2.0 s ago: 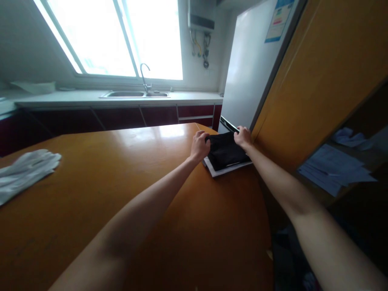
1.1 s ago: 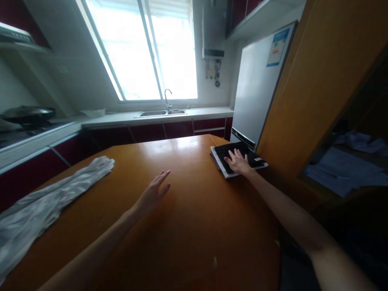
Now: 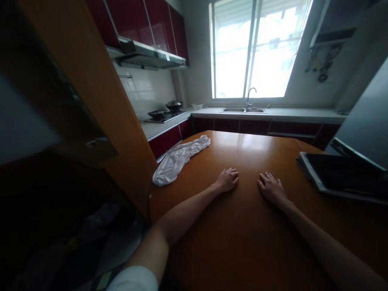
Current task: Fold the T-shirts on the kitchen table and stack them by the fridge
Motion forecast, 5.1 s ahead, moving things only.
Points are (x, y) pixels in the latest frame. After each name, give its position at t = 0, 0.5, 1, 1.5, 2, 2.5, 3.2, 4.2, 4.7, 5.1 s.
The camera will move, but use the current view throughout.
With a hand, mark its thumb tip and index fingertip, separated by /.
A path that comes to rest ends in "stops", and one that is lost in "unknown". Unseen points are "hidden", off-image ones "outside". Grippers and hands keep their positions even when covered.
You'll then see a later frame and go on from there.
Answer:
white T-shirt: (179, 158) (180, 158) (238, 165) (241, 167) (242, 169) (237, 182) (234, 182) (249, 126) (244, 150) (239, 171)
left hand: (240, 179)/(241, 174) (194, 160)/(192, 155) (242, 181)/(243, 181) (229, 170)/(229, 164) (231, 177)/(233, 168) (229, 165)/(227, 173) (226, 161)/(227, 162) unknown
right hand: (260, 181)/(261, 174) (259, 180)/(261, 175) (274, 172)/(276, 168) (273, 177)/(273, 177) (263, 189)/(263, 183) (277, 172)/(277, 177) (275, 188)/(272, 180) (299, 100)/(294, 96) (290, 163)/(277, 158) (286, 203)/(279, 190)

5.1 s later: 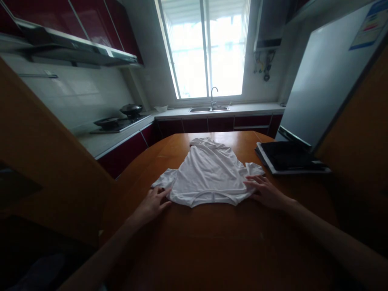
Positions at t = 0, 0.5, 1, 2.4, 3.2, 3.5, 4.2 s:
white T-shirt: (209, 173) (212, 175) (213, 178) (216, 189) (214, 193) (214, 193) (210, 204)
left hand: (169, 201)/(170, 190) (176, 191)/(172, 182) (189, 199)/(191, 186) (192, 135)/(190, 137) (179, 192)/(185, 183) (165, 231)/(174, 211) (185, 161)/(182, 158)
right hand: (251, 194)/(243, 184) (257, 190)/(261, 183) (248, 197)/(247, 183) (236, 141)/(237, 140) (249, 193)/(237, 184) (258, 229)/(247, 208) (222, 153)/(222, 152)

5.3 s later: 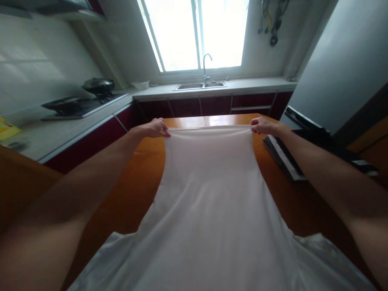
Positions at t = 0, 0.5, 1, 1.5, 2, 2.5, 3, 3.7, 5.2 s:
left hand: (171, 136)/(166, 134) (174, 128)/(170, 127) (174, 135)/(173, 131) (176, 138)/(176, 134) (175, 134)/(175, 131) (192, 142)/(189, 137) (198, 146)/(197, 137) (209, 150)/(211, 142) (190, 221)/(196, 198)
right hand: (250, 131)/(252, 130) (245, 131)/(249, 127) (246, 130)/(245, 127) (242, 132)/(244, 129) (243, 128)/(244, 123) (228, 138)/(232, 132) (223, 142)/(224, 134) (215, 152)/(214, 143) (249, 223)/(236, 200)

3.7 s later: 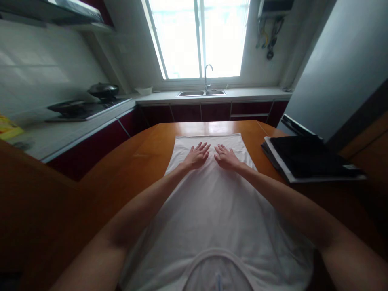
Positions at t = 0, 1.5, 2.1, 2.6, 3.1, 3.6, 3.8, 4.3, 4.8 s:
left hand: (209, 153)/(211, 146) (191, 219)/(196, 198) outside/(200, 255) (206, 227)/(210, 204) (208, 228)/(207, 203) (206, 227)/(205, 204) (205, 227)/(204, 204) (203, 223)/(202, 202) (129, 217)/(127, 211)
right hand: (215, 155)/(214, 147) (247, 222)/(235, 199) (264, 282)/(248, 242) (224, 224)/(219, 198) (219, 229)/(218, 204) (249, 193)/(255, 182) (250, 188)/(258, 176) (251, 187)/(258, 174) (237, 202)/(239, 187)

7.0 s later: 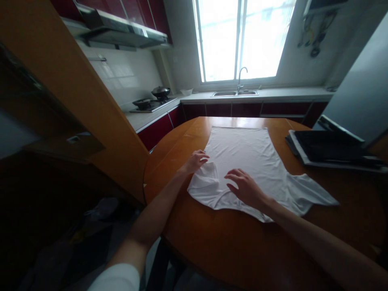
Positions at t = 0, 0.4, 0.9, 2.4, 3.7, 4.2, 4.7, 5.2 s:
left hand: (208, 160)/(210, 159) (212, 159)/(211, 161) (212, 161)/(211, 162) (197, 159)/(202, 160) (213, 177)/(216, 167) (213, 163)/(217, 162) (210, 161)/(217, 157) (212, 164)/(218, 162)
right hand: (228, 183)/(224, 179) (215, 182)/(215, 184) (220, 181)/(219, 182) (216, 184)/(215, 186) (216, 184)/(216, 187) (216, 183)/(217, 187) (221, 174)/(221, 177) (220, 177)/(221, 179)

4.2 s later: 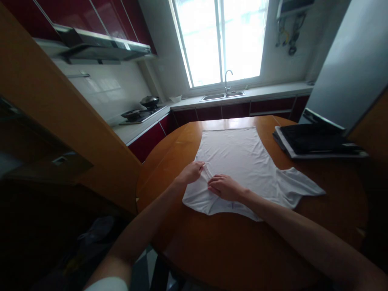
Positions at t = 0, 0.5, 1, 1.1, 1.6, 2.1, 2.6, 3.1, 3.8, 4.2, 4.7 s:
left hand: (204, 168)/(209, 167) (202, 167)/(208, 162) (204, 169)/(210, 167) (204, 169)/(209, 170) (204, 167)/(207, 169) (203, 167)/(205, 163) (206, 168)/(209, 169) (207, 167)/(210, 161) (217, 167)/(218, 159) (262, 170)/(265, 170) (289, 203)/(290, 206)
right hand: (209, 189)/(210, 193) (213, 179)/(214, 182) (212, 182)/(214, 184) (212, 183)/(214, 185) (211, 185)/(210, 183) (209, 190)/(208, 190) (208, 189)/(205, 188) (216, 169)/(214, 171) (328, 189)/(323, 189) (317, 188)/(316, 189) (315, 168)/(313, 170)

